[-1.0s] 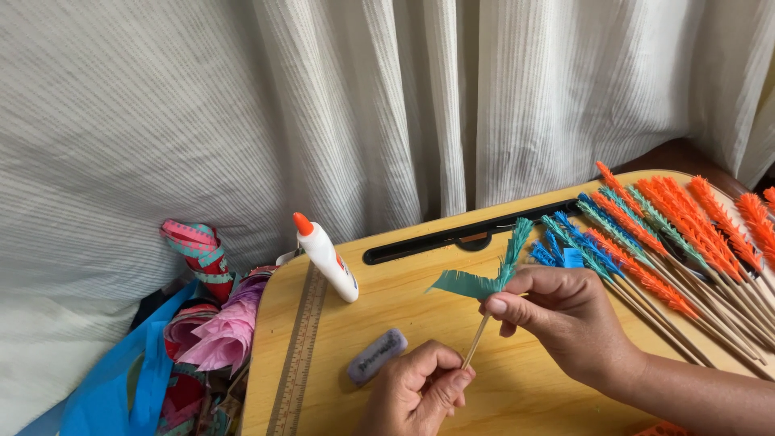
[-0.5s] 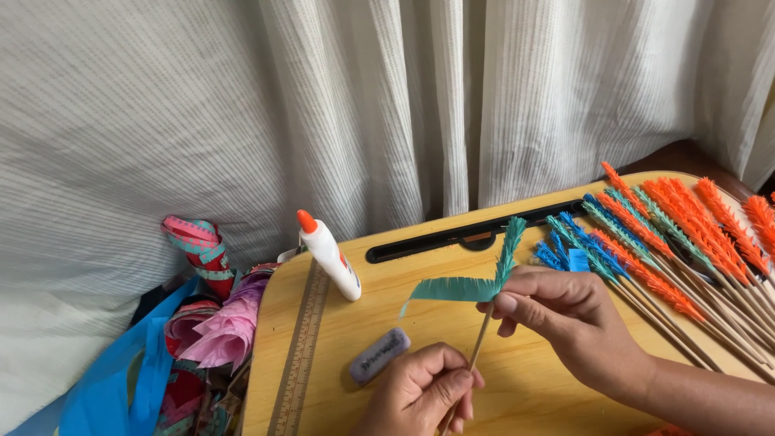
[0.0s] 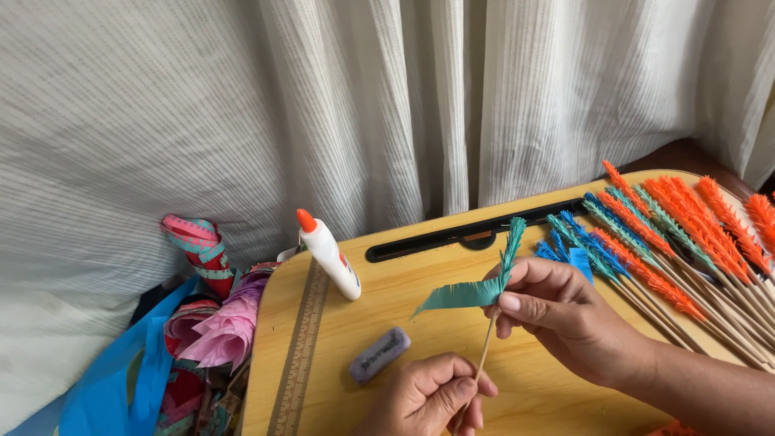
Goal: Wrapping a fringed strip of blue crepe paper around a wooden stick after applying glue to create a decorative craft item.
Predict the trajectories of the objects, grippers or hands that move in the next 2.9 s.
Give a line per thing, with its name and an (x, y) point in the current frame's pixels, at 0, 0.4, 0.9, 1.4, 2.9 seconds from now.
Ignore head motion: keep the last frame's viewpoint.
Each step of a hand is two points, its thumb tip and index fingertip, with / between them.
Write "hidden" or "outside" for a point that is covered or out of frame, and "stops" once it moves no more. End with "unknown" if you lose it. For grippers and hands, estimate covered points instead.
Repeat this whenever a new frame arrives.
left hand: (476, 381)/(491, 394) (474, 378)/(489, 392) (477, 378)/(477, 390) (481, 385)/(474, 388) (480, 384)/(491, 392)
right hand: (503, 303)/(498, 297) (504, 305)/(489, 295) (505, 308)/(493, 291) (500, 311)/(503, 318) (506, 296)/(509, 303)

